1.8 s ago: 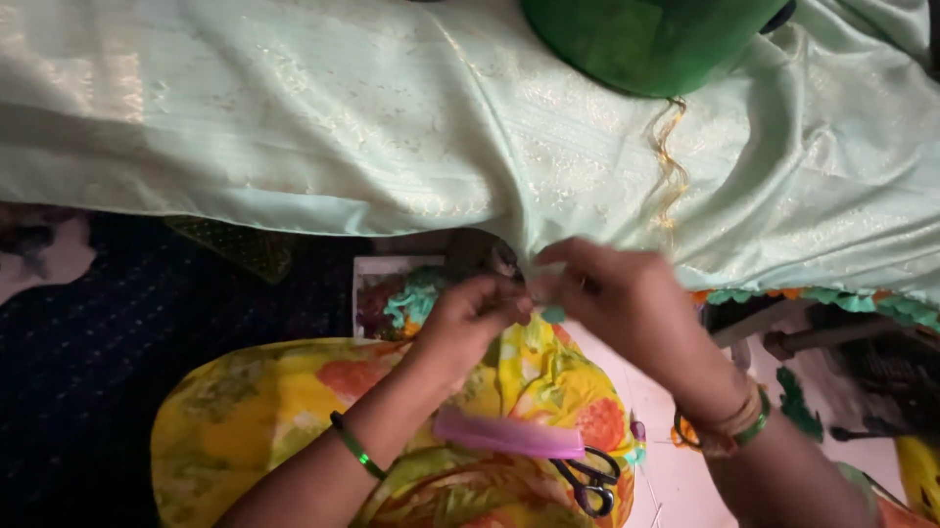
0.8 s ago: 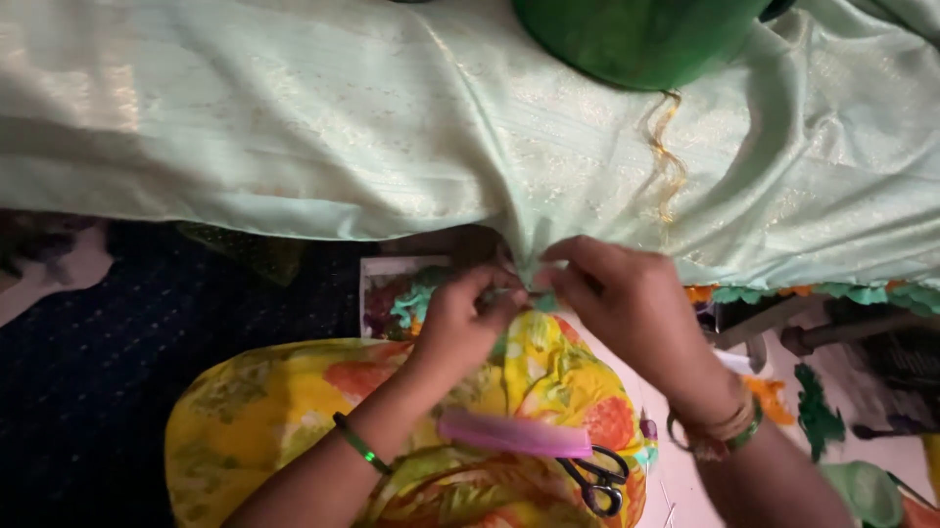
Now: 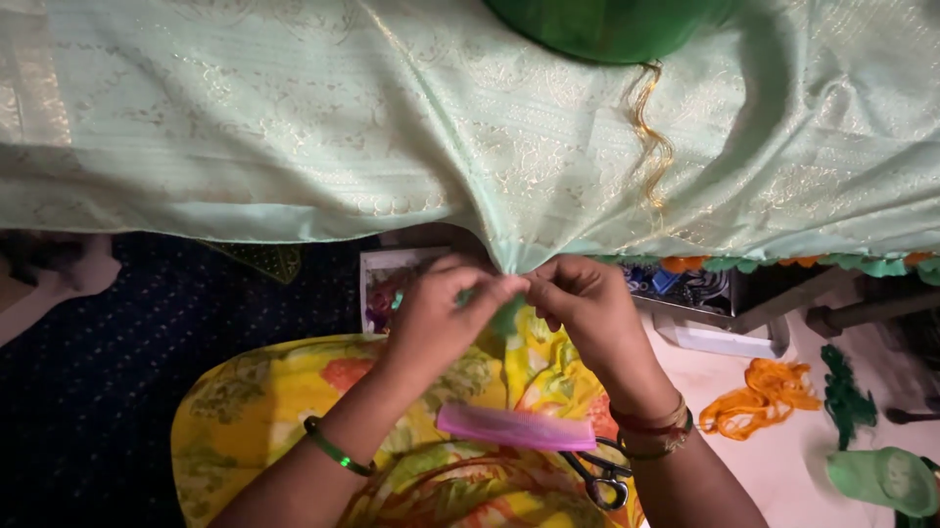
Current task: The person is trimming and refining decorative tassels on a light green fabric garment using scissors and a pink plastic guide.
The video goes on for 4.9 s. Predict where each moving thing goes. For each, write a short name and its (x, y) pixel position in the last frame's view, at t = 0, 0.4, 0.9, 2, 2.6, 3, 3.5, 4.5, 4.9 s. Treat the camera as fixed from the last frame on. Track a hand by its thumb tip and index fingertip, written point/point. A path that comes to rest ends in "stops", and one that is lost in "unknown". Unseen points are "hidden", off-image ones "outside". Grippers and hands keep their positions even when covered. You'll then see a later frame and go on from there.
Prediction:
light green tasseled sari: (470, 125) (467, 126) (474, 129) (423, 125) (444, 126) (451, 129) (443, 126) (451, 133) (453, 133)
green silk thread bundle: (505, 314) (496, 319) hidden (470, 301) (470, 307) (478, 315) (487, 325) hidden hidden
left hand: (515, 291)/(503, 296) (503, 292)/(492, 288) (517, 307)/(521, 301) (512, 294)/(505, 290) (509, 297)/(503, 293) (513, 308)/(507, 304) (504, 303)/(501, 300) (507, 314)/(500, 314) (502, 318)/(500, 307)
right hand: (525, 285)/(528, 295) (522, 286)/(522, 288) (556, 317)/(552, 304) unknown

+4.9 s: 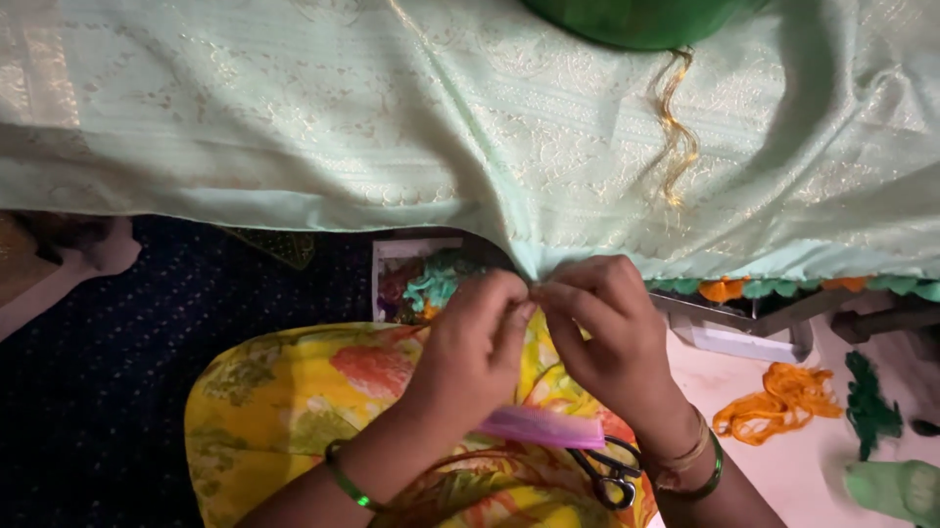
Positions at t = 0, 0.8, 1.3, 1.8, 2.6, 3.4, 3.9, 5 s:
light green tasseled sari: (482, 122) (486, 124) (491, 123) (490, 123) (483, 121) (485, 126) (497, 125) (506, 125)
green silk thread bundle: hidden hidden (511, 338) (530, 333) (521, 326) (529, 354) (504, 315) (535, 321)
left hand: (524, 314)/(523, 302) (531, 320)/(531, 315) (538, 335)/(534, 325) (520, 305)/(557, 270) (515, 284)/(513, 290) (520, 305)/(510, 298) (555, 326)/(551, 315) (514, 296)/(510, 296)
right hand: (550, 304)/(544, 287) (556, 327)/(555, 301) (572, 284)/(579, 276) (561, 310)/(559, 302) (573, 315)/(555, 297) (547, 300)/(536, 284) (576, 335)/(570, 312) (584, 476)/(574, 447)

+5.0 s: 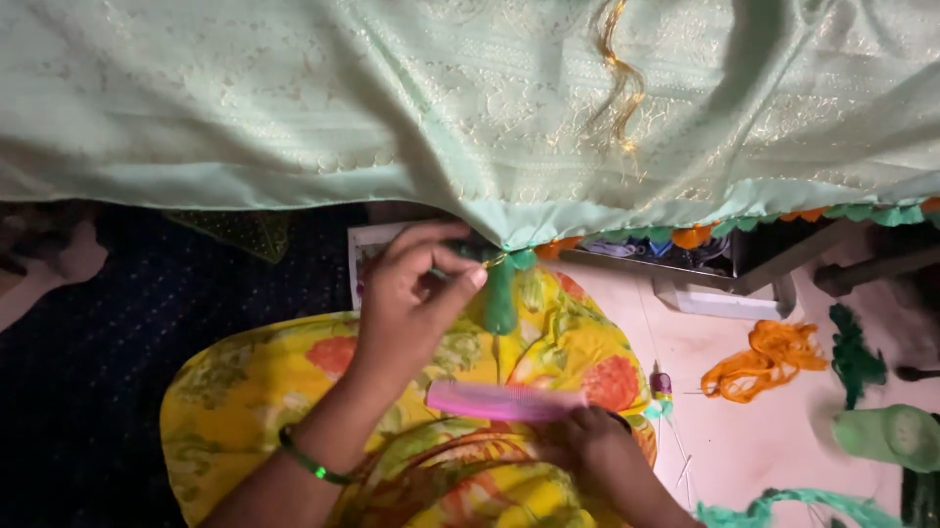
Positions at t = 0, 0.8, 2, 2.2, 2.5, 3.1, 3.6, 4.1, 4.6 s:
black-handled scissors: (580, 427) (609, 446) (701, 354) (699, 340) (705, 328) (706, 312) (632, 281) (614, 277) (560, 420)
light green tasseled sari: (452, 95) (450, 88) (456, 79) (456, 82) (456, 84) (451, 79) stops
green silk thread bundle: (499, 298) (483, 293) (478, 279) (452, 308) (461, 293) (478, 267) (476, 292) (484, 291) (340, 313)
left hand: (476, 274)/(472, 274) (485, 244)/(481, 238) (530, 240)/(530, 237) (531, 255)/(532, 246) (527, 257)/(533, 241) (503, 229)/(506, 242) (487, 257)/(504, 263) (491, 255)/(503, 261) (335, 293)/(347, 285)
right hand: (565, 446)/(552, 420) (650, 496)/(619, 462) (714, 413)/(735, 390) (725, 401)/(749, 380) (722, 390)/(727, 349) (724, 382)/(733, 331) (641, 349)/(661, 296) (618, 340)/(649, 299) (607, 443)/(593, 419)

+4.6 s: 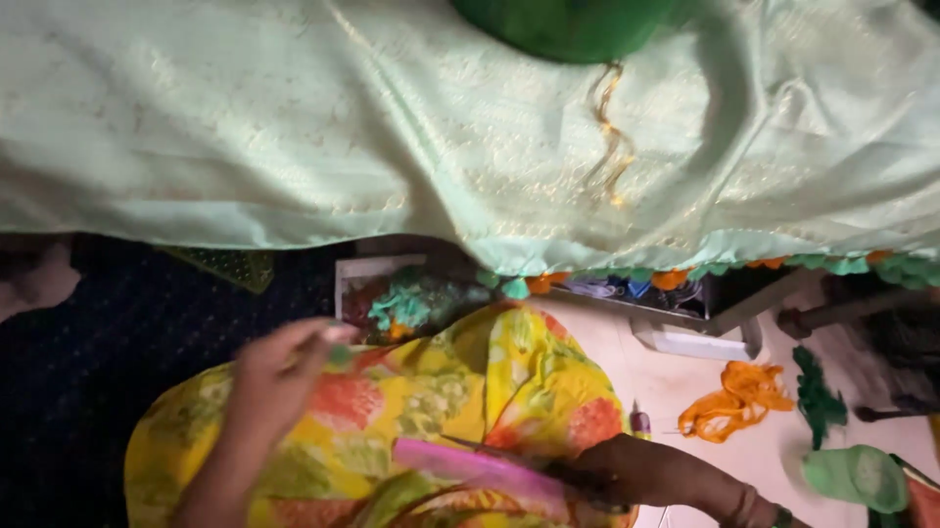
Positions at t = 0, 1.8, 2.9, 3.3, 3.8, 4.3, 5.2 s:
black-handled scissors: (551, 466) (530, 440) stops
pink plastic comb: (477, 471) (477, 471) (477, 471) (477, 471) (477, 471) (477, 471) (458, 406)
light green tasseled sari: (455, 129) (480, 157) (471, 174) stops
green silk thread bundle: (338, 353) (134, 91) (407, 317) (420, 339) (443, 376) (393, 374) (286, 368)
left hand: (334, 334)/(346, 326) outside/(121, 12) (357, 316)/(358, 295) (382, 367)/(378, 361) (372, 386)/(368, 376) (405, 428)/(405, 410) (268, 358)/(270, 344)
right hand: (598, 491)/(584, 466) (752, 58)/outside (485, 314)/(480, 308) (449, 346)/(443, 341) (480, 392)/(486, 385) (404, 424)/(408, 407) (467, 445)/(480, 400)

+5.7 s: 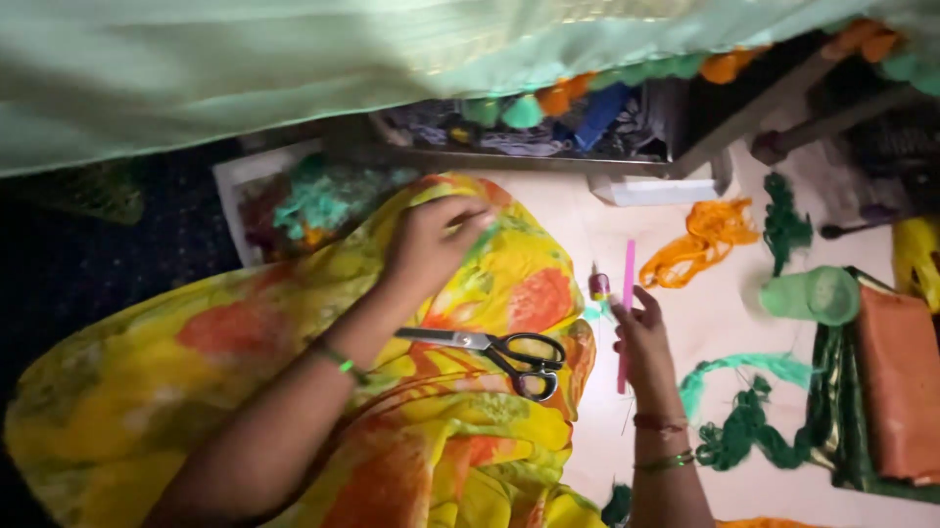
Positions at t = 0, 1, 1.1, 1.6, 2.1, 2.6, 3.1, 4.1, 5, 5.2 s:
pink plastic comb: (626, 315) (584, 235) (581, 233) (576, 236) (582, 223) (567, 234) (589, 221) (567, 234) (627, 242) (634, 236)
green silk thread bundle: (482, 239) (540, 237) (541, 237) (538, 239) (542, 233) (534, 241) (542, 234) (529, 243) (521, 239) (474, 222)
left hand: (489, 219)/(484, 213) (523, 267)/(519, 266) (522, 267)/(520, 265) (518, 262)/(515, 261) (515, 263)/(513, 261) (517, 264)/(513, 263) (518, 261)/(513, 259) (514, 261)/(512, 259) (489, 252)/(489, 252) (449, 213)/(450, 208)
right hand: (614, 304)/(630, 289) (581, 242)/(582, 229) (581, 242)/(583, 227) (572, 247)/(574, 227) (582, 232)/(587, 222) (559, 250)/(561, 227) (590, 234)/(589, 223) (559, 256)/(561, 232) (624, 248)/(621, 234) (636, 250)/(632, 230)

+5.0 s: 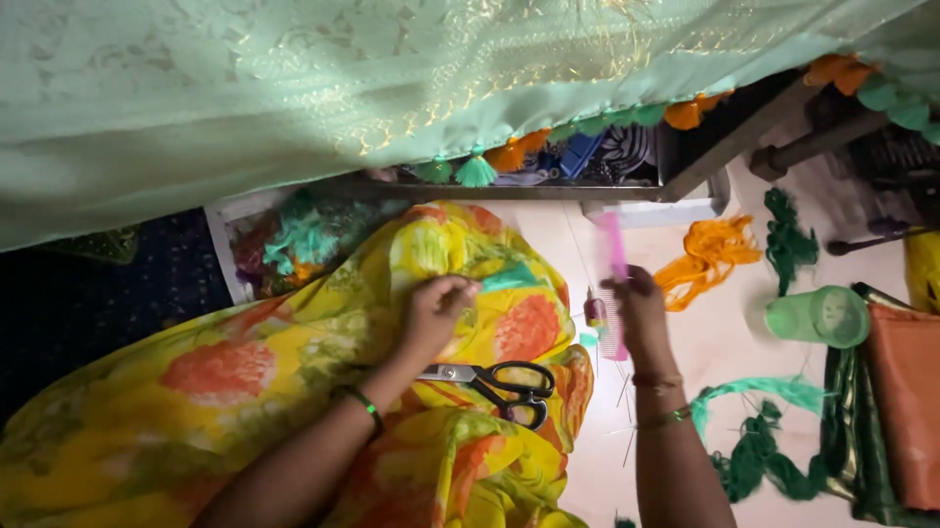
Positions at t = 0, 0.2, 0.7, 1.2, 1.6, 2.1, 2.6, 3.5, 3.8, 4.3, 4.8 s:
pink plastic comb: (617, 282) (620, 281) (414, 334) stops
light green tasseled sari: (355, 85) (355, 85) (355, 85) (355, 85) (360, 34) (344, 44) (352, 50) (328, 41) (321, 33) (318, 30) (324, 48)
green silk thread bundle: (507, 279) (453, 268) (489, 258) (540, 245) (514, 280) (467, 273) hidden hidden (407, 279) (431, 252) (432, 259)
left hand: (474, 292)/(474, 292) (427, 259)/(428, 253) (462, 291)/(466, 274) (489, 293)/(473, 306) (430, 203)/(431, 187) (435, 243)/(443, 230) (435, 253)/(443, 230) (436, 231)/(456, 233) (422, 206)/(451, 227) (425, 217)/(457, 233) (414, 218)/(446, 213)
right hand: (616, 284)/(614, 270) (626, 290)/(622, 269) (484, 292)/(475, 275) (651, 178)/(639, 184) (520, 236)/(517, 240) (493, 236)/(480, 240) (497, 242)/(488, 238) (475, 209)/(483, 181) (447, 218)/(454, 208) (493, 178)/(495, 181) (516, 155)/(511, 157)

